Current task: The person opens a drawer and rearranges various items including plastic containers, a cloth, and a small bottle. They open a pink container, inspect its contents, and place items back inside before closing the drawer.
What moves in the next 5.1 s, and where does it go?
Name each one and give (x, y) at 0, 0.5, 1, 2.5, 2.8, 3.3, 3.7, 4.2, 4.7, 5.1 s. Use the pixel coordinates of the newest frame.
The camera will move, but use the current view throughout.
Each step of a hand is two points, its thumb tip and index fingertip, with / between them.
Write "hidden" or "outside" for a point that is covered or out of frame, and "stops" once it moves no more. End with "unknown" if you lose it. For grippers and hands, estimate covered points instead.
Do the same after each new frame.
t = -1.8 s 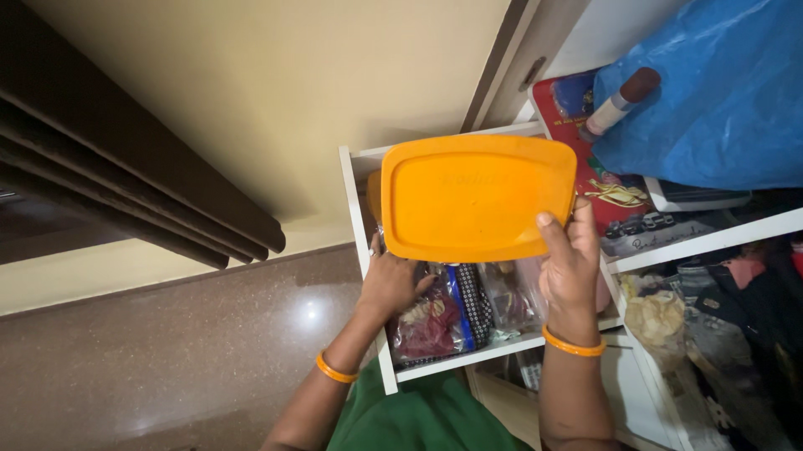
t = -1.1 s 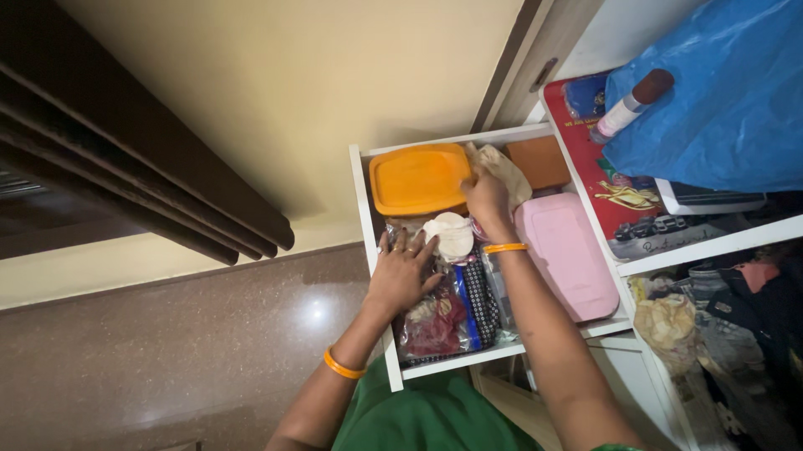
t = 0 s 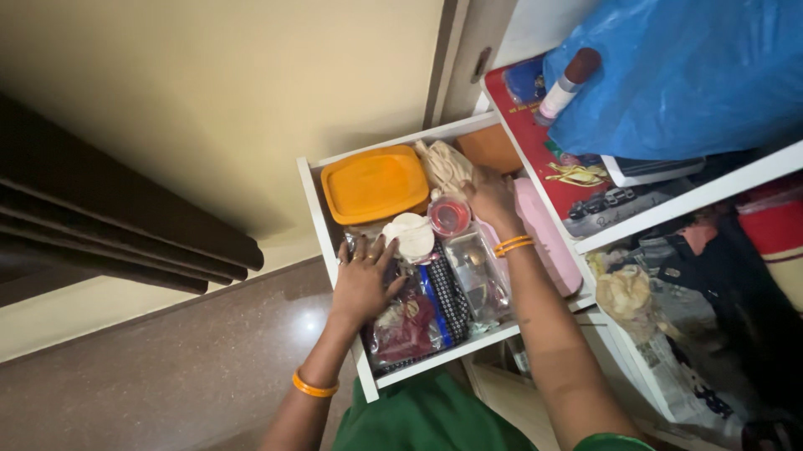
small bottle with brown cap: (566, 88) (566, 88) (570, 89) (508, 246) (507, 250) (508, 249) (517, 247) (480, 228) (549, 131) (563, 86)
left hand: (403, 278)/(394, 238) (403, 280)/(395, 238) (404, 281)/(395, 239) (454, 285)/(490, 292) (451, 276)/(508, 306) (446, 278)/(506, 305) (449, 277)/(496, 305) (440, 249)/(457, 264) (427, 257)/(415, 219) (424, 255)/(413, 216)
right hand: (463, 184)/(474, 169) (529, 123)/(552, 94) (558, 81)/(593, 58) (542, 261)/(518, 203) (540, 268)/(520, 203) (537, 270)/(517, 197) (548, 268)/(528, 197) (489, 232)/(494, 200) (537, 131)/(576, 117) (550, 86)/(587, 67)

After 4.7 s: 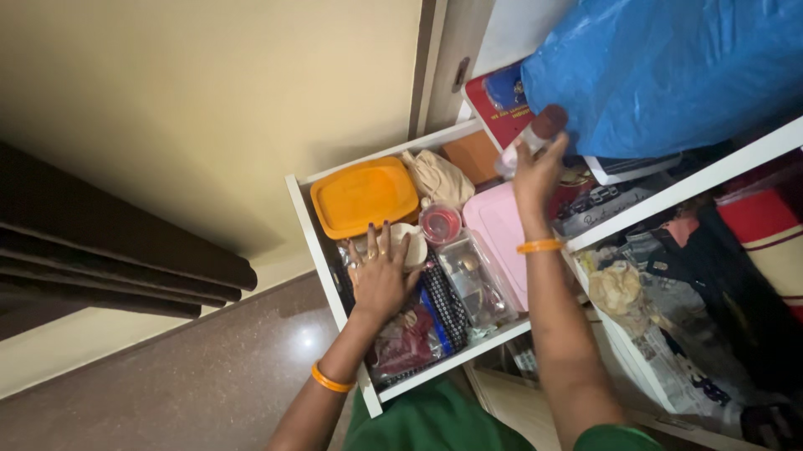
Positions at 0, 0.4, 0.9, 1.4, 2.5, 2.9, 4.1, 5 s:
small bottle with brown cap: (529, 142) (539, 99) (542, 106) (532, 102) stops
crumpled cream cleaning cloth: (616, 289) (616, 289) (616, 289) (616, 289) (469, 287) (421, 214) (394, 171) (356, 190)
left hand: (420, 270)/(406, 234) (417, 268)/(404, 230) (418, 271)/(406, 233) (418, 271)/(405, 234) (458, 284)/(482, 283) (371, 247)/(363, 225) (351, 239)/(339, 211) (350, 244)/(341, 216)
right hand: (517, 142)/(552, 128) (525, 99)/(558, 80) (517, 132)/(562, 105) (528, 251)/(536, 239) (480, 317)/(480, 290) (422, 230)/(417, 212) (382, 183)/(387, 164) (365, 209)/(346, 195)

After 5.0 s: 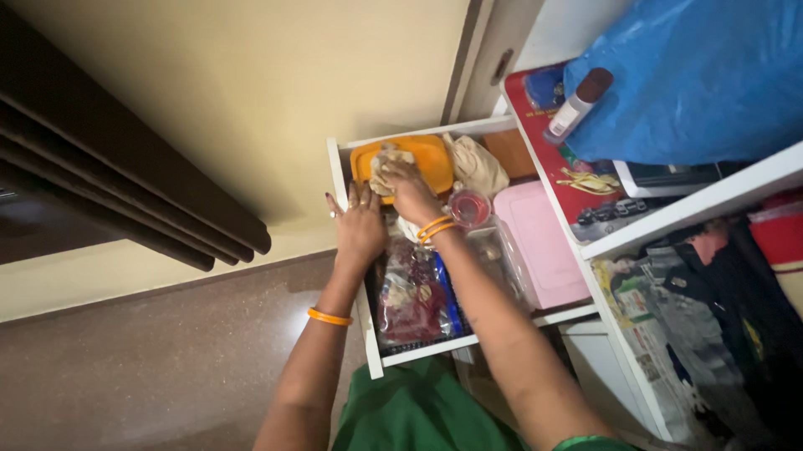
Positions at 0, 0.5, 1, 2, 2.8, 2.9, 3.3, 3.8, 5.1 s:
crumpled cream cleaning cloth: (390, 168) (396, 266) (509, 209) (548, 273) (507, 149) (507, 151) (534, 217) (577, 290) (481, 349)
left hand: (377, 218)/(373, 190) (384, 215)/(383, 190) (381, 220)/(379, 191) (503, 275)/(503, 226) (501, 272)/(504, 220) (503, 272)/(504, 220) (501, 274)/(502, 223) (502, 277)/(507, 225) (383, 283)/(371, 248)
right hand: (396, 187)/(380, 171) (405, 283)/(385, 265) (520, 228)/(512, 201) (540, 300)/(533, 269) (499, 158)/(493, 141) (503, 161)/(495, 149) (524, 237)/(518, 219) (575, 309)/(570, 293) (463, 371)/(471, 354)

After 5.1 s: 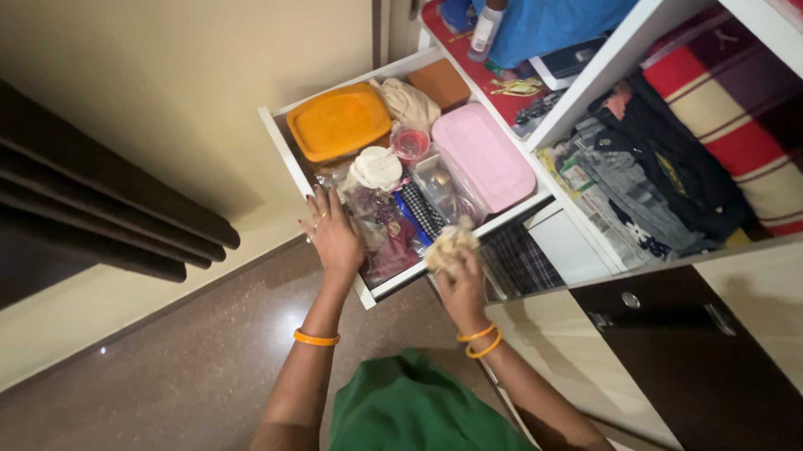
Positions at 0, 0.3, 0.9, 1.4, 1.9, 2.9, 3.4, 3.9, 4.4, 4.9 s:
crumpled cream cleaning cloth: (450, 248) (429, 262) (318, 173) (264, 108) (280, 157) (298, 201) (247, 203) (265, 118) (311, 214) (299, 193)
left hand: (349, 217)/(329, 188) (350, 221)/(332, 194) (337, 236)/(304, 222) (341, 236)/(306, 216) (343, 235)/(309, 216) (325, 228)/(298, 212) (245, 206)/(228, 196) (269, 125)/(256, 111) (321, 218)/(311, 204) (305, 216)/(295, 191)
right hand: (440, 270)/(443, 253) (425, 283)/(423, 267) (328, 193)/(319, 178) (262, 125)/(252, 121) (285, 162)/(276, 159) (304, 202)/(301, 200) (316, 233)/(311, 198) (324, 231)/(314, 200) (323, 233)/(312, 201) (320, 231)/(325, 211)

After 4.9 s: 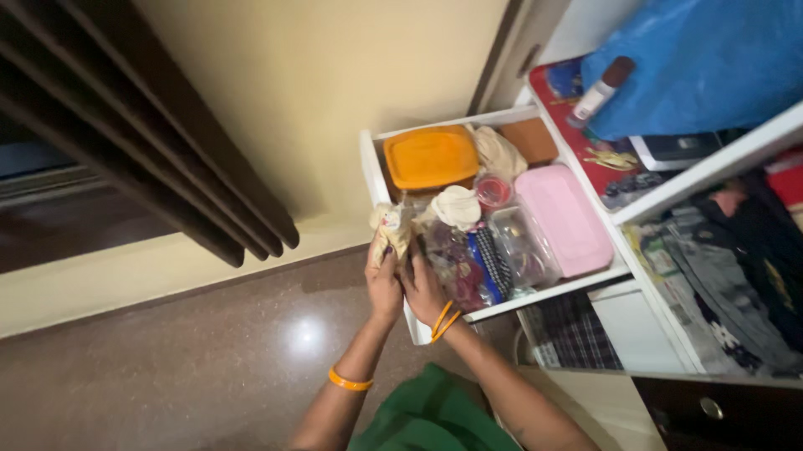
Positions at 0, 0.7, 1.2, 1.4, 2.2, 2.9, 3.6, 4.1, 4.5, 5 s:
crumpled cream cleaning cloth: (391, 228) (568, 277) (539, 291) (540, 288) (500, 316) (627, 247) (553, 243) (556, 237) stops
left hand: (392, 251)/(387, 224) (458, 297)/(456, 263) (459, 301)/(455, 266) (460, 299)/(456, 264) (459, 299)/(455, 264) (458, 296)/(454, 261) (524, 198)/(522, 183) (543, 183)/(530, 178) (555, 180)/(542, 164) (552, 173)/(528, 176)
right hand: (399, 267)/(405, 247) (571, 295)/(583, 280) (543, 309)/(560, 285) (542, 305)/(555, 287) (508, 333)/(511, 315) (626, 266)/(643, 246) (554, 255)/(558, 238) stops

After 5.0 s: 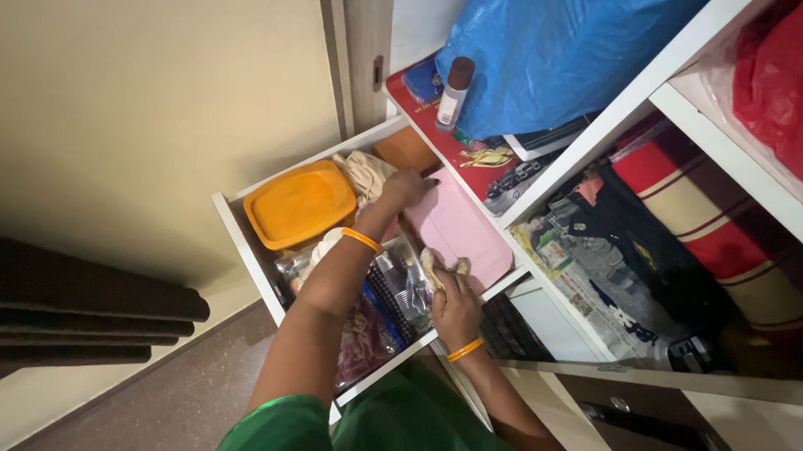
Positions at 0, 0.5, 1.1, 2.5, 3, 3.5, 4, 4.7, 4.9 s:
crumpled cream cleaning cloth: (437, 267) (433, 268) (435, 268) (440, 279) (441, 273) (446, 268) (342, 356) (249, 421) (249, 421)
pink-lidded plastic container: (458, 229) (457, 228) (459, 225) (411, 186) (364, 216) (331, 240) (311, 257) (233, 312) (216, 335)
left hand: (438, 182)/(418, 188) (440, 180)/(422, 184) (444, 191)/(429, 193) (353, 146)/(369, 159) (277, 204)/(322, 200) (246, 241)/(300, 230) (216, 266)/(269, 245) (187, 306)/(233, 283) (161, 326)/(205, 293)
right hand: (442, 286)/(437, 269) (440, 286)/(434, 269) (441, 286)/(435, 269) (443, 288)/(440, 272) (459, 275)/(459, 260) (468, 262)/(468, 245) (369, 343)/(357, 323) (297, 341)/(285, 278) (284, 346)/(270, 296)

